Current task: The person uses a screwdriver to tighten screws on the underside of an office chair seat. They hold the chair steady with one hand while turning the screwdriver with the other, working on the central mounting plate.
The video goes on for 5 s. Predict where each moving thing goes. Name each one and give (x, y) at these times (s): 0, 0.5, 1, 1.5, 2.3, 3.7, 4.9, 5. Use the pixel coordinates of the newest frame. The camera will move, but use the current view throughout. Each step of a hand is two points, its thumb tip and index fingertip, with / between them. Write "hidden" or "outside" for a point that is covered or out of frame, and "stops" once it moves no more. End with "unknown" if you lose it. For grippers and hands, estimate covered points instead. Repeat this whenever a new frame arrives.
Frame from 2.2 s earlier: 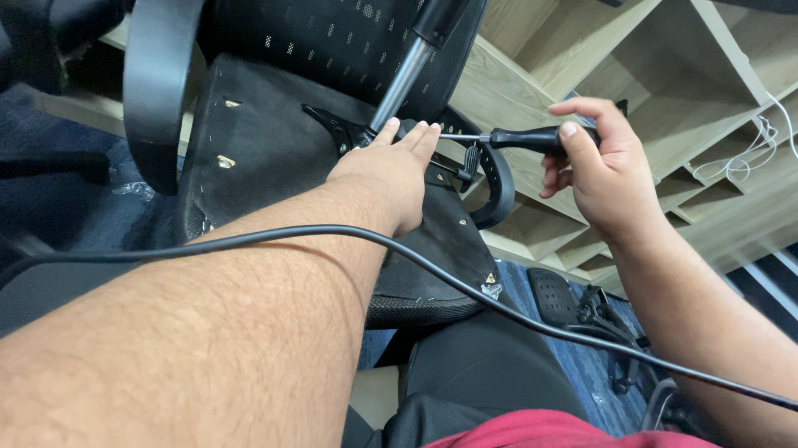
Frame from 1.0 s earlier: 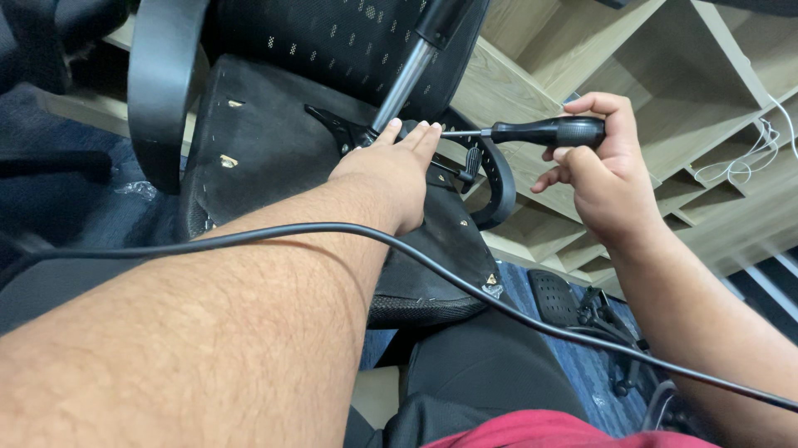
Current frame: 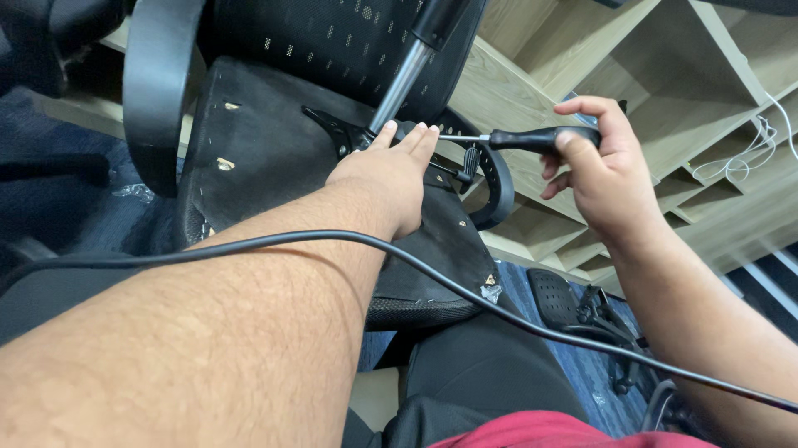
right hand: (565, 136)/(561, 111) (563, 142)/(568, 107) (569, 135)/(569, 105) (574, 134)/(568, 103) (573, 123)/(553, 119) (578, 120)/(556, 123) (561, 150)/(568, 112) (558, 153)/(560, 120)

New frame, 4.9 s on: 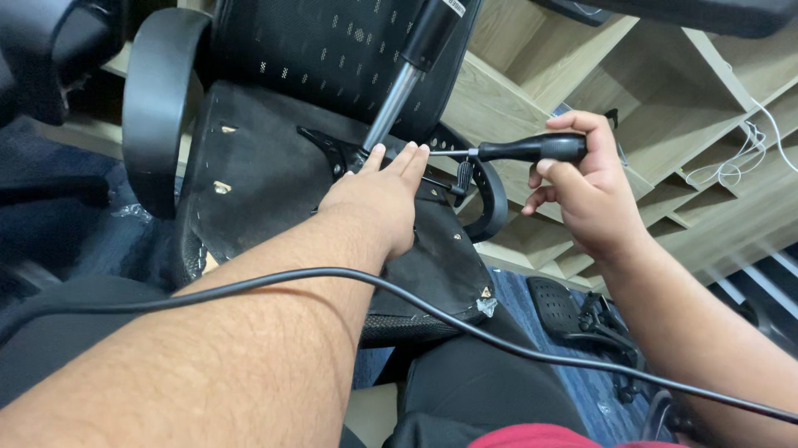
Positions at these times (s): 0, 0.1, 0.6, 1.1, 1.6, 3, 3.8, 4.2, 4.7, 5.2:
right hand: (550, 164)/(555, 127) (547, 166)/(548, 135) (559, 160)/(555, 138) (567, 150)/(545, 141) (567, 147)/(548, 141) (573, 142)/(549, 143) (552, 170)/(552, 146) (545, 168)/(553, 137) (553, 157)/(554, 136) (551, 162)/(554, 136)

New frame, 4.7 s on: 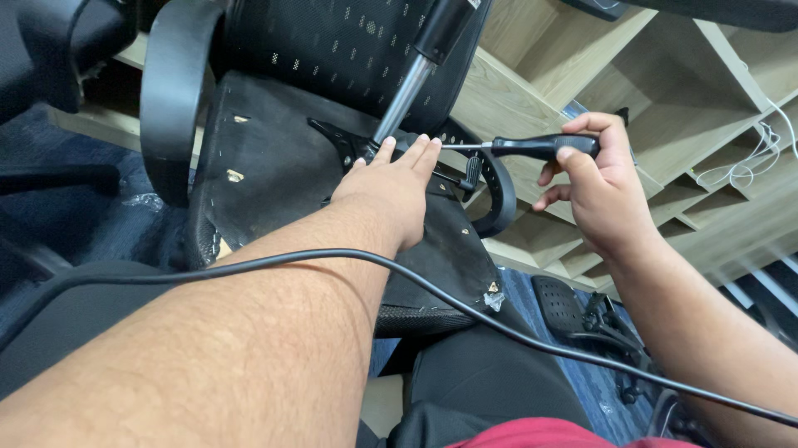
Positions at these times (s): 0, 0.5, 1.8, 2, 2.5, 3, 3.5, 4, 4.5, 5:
right hand: (565, 149)/(566, 128) (562, 154)/(566, 128) (579, 126)/(554, 130) (567, 164)/(569, 132) (565, 168)/(572, 130) (571, 159)/(569, 125) (568, 163)/(562, 132) (569, 166)/(563, 135) (562, 161)/(559, 136) (563, 163)/(556, 137)

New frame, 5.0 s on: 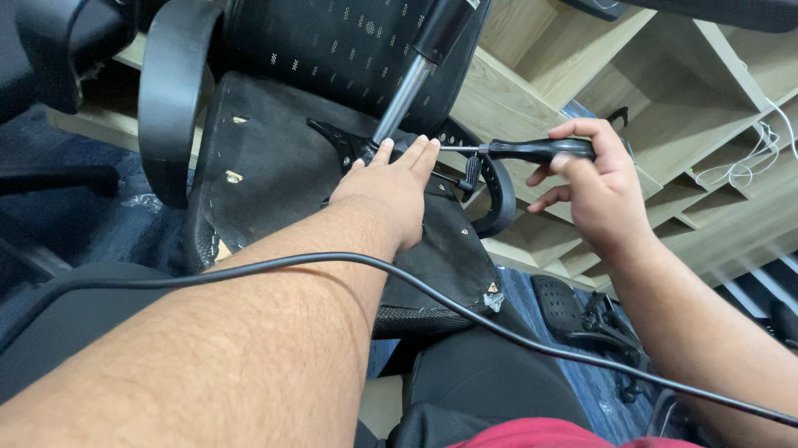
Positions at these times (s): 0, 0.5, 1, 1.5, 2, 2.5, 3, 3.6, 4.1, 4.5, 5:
right hand: (564, 164)/(557, 139) (574, 147)/(562, 133) (579, 134)/(548, 143) (581, 133)/(557, 133) (567, 137)/(550, 140) (564, 144)/(549, 141) (561, 145)/(553, 136) (559, 160)/(573, 128) (564, 160)/(569, 132) (566, 155)/(571, 136) (559, 164)/(563, 134)

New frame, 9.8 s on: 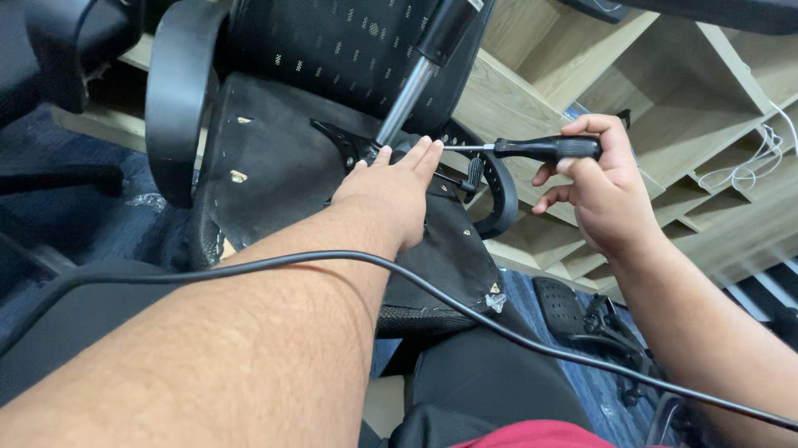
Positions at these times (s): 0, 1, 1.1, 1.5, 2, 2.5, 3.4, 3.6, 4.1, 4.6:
right hand: (568, 164)/(570, 131) (581, 135)/(559, 134) (568, 139)/(555, 135) (580, 131)/(556, 129) (574, 134)/(558, 132) (569, 144)/(564, 134) (587, 136)/(564, 136) (568, 152)/(570, 130) (570, 153)/(570, 129) (565, 164)/(572, 134)

